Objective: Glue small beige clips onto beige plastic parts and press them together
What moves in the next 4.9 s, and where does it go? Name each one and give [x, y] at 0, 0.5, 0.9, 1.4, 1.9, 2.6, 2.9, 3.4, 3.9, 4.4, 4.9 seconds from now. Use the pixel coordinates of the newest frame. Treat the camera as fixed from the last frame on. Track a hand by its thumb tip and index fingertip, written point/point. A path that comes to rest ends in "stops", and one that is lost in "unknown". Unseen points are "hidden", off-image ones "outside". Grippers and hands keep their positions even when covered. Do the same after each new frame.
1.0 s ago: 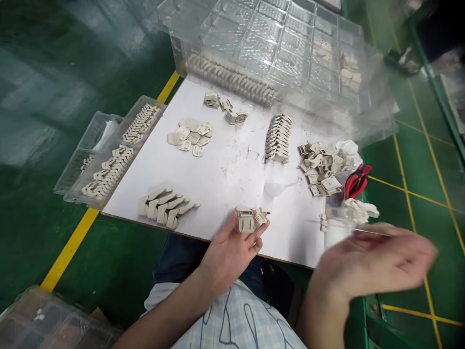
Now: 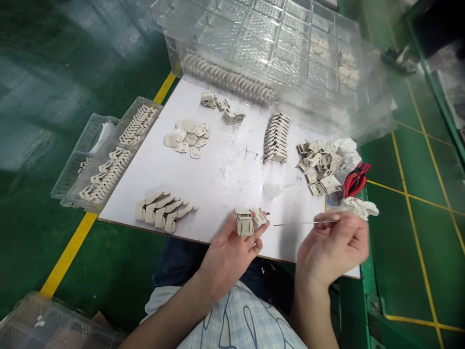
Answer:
beige angled plastic part: [244, 222] [248, 229] [263, 257] [240, 226] [240, 224] [242, 225] [260, 221] [254, 228] [254, 226] [237, 228] [248, 230]
small beige square clip: [259, 217] [264, 220] [284, 240] [283, 227] [257, 230] [254, 232] [259, 237] [250, 247] [254, 246] [244, 244] [247, 250]
thin metal wire applicator: [304, 223] [403, 225] hidden hidden hidden hidden hidden hidden hidden hidden hidden
left hand: [236, 213]/[250, 211] [241, 216]/[252, 209] [255, 255]/[277, 261] [239, 226]/[249, 218] [244, 228]/[247, 216] [251, 234]/[244, 217] [251, 242]/[259, 233] [241, 240]/[254, 241] [241, 246]/[253, 243] [234, 248]/[242, 241] [241, 250]/[252, 246]
right hand: [356, 215]/[339, 227] outside/[441, 244] [326, 229]/[306, 240] [285, 236]/[273, 216] [255, 241]/[258, 221] [250, 242]/[253, 225] [253, 239]/[259, 221] [244, 250]/[248, 232] [253, 249]/[251, 232] [240, 248]/[244, 234] [243, 250]/[248, 239]

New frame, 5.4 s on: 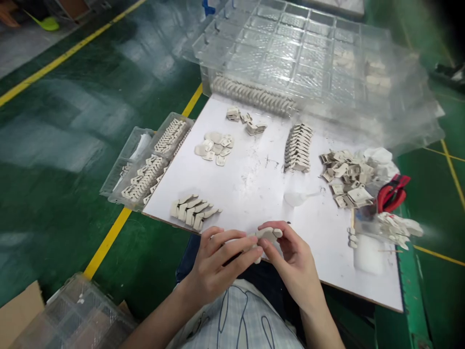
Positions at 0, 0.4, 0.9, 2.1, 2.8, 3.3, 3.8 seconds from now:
beige angled plastic part: [267, 236] [210, 222] [200, 226] [220, 258] [225, 264] [204, 225] [200, 225]
left hand: [245, 251]/[255, 251] [190, 237]/[165, 214] [210, 228]/[175, 203] [217, 262]/[213, 261] [227, 264]/[222, 270] [209, 244]/[163, 213] [211, 224]/[171, 202]
right hand: [260, 238]/[260, 231] [224, 222]/[223, 218] [219, 219]/[220, 217] [244, 259]/[247, 264] [234, 269]/[234, 253] [224, 222]/[217, 221] [218, 219]/[213, 216]

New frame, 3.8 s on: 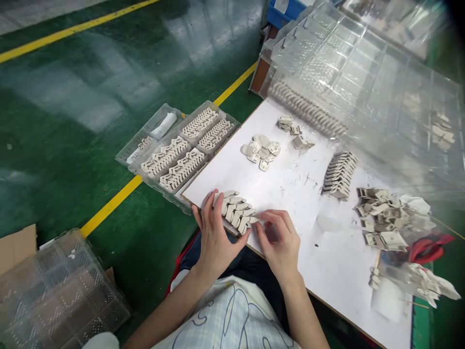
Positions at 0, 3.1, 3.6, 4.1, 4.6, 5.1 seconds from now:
beige angled plastic part: [246, 223] [236, 214] stops
translucent white glue bottle: [329, 221] [329, 221] [329, 221] [393, 247] [384, 262] [368, 253]
beige angled plastic part: hidden [351, 293] [282, 247] [301, 242] stops
left hand: [246, 223]/[223, 194] [299, 261]/[315, 276] [281, 234]/[288, 238] [301, 230]/[310, 232] [301, 231]/[310, 235] [301, 231]/[309, 239]
right hand: [259, 221]/[257, 218] [325, 287]/[337, 287] [336, 242]/[353, 234] [407, 252]/[382, 250] [377, 240]/[367, 264] [366, 231]/[354, 258]

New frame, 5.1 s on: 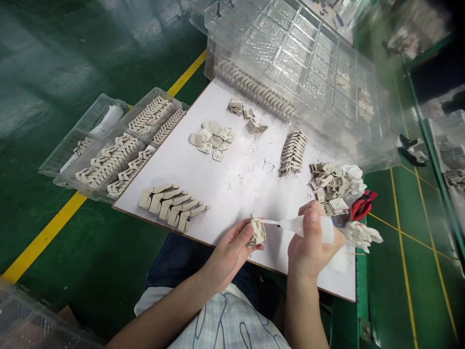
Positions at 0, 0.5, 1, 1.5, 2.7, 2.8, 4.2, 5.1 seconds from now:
translucent white glue bottle: [315, 229] [314, 229] [314, 229] [318, 235] [322, 240] [321, 239] [273, 183] [273, 183]
beige angled plastic part: [256, 232] [257, 231] [257, 231] [258, 231] [258, 231] [258, 231] [223, 261] [257, 270]
small flat rounded beige clip: hidden hidden hidden hidden hidden hidden [216, 161] [264, 240]
left hand: [254, 222]/[265, 227] [254, 222]/[264, 229] [254, 221]/[265, 227] [254, 221]/[269, 223] [255, 220]/[267, 225] [255, 220]/[268, 224] [206, 254]/[241, 251] [248, 271]/[266, 259]
right hand: [309, 209]/[303, 237] [308, 209]/[302, 237] [308, 210]/[302, 238] [312, 214]/[306, 242] [316, 221]/[312, 247] [314, 220]/[311, 246] [215, 167]/[216, 165] [268, 237]/[270, 243]

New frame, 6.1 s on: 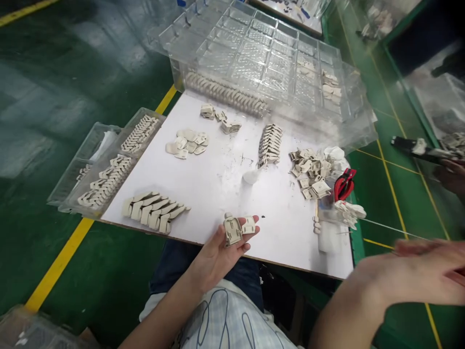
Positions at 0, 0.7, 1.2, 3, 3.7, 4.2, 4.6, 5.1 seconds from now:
thin metal wire applicator: [394, 229] [268, 221] [295, 221] hidden hidden hidden hidden hidden
beige angled plastic part: [232, 229] [230, 229] [231, 228] hidden [235, 233] [236, 231] [239, 240] [247, 245]
small flat rounded beige clip: [248, 225] [246, 225] [246, 225] [254, 247] [247, 238] [242, 236] [239, 231] [247, 241]
right hand: [440, 233]/[410, 249] [299, 204]/[293, 215] [331, 208]/[323, 222] [268, 244]/[250, 239] [248, 249]/[247, 236] [245, 247]/[242, 236] [246, 247]/[242, 235] [250, 245]/[250, 249]

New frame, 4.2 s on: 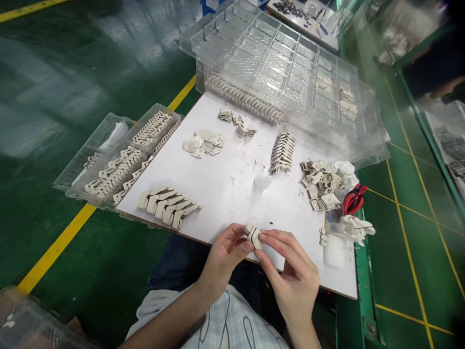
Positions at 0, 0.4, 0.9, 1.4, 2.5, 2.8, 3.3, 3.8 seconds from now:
beige angled plastic part: [251, 234] [252, 242] [260, 249] [256, 246] stops
left hand: [255, 240]/[254, 235] [253, 239]/[252, 237] [255, 247]/[259, 252] [252, 244]/[256, 251] [252, 239]/[255, 243] [251, 240]/[256, 245] stops
right hand: [258, 250]/[257, 238] [259, 251]/[258, 238] [263, 249]/[262, 252] [257, 246]/[256, 243] [260, 240]/[260, 240] [259, 243]/[259, 245] [260, 244]/[260, 243] [258, 246]/[260, 249]

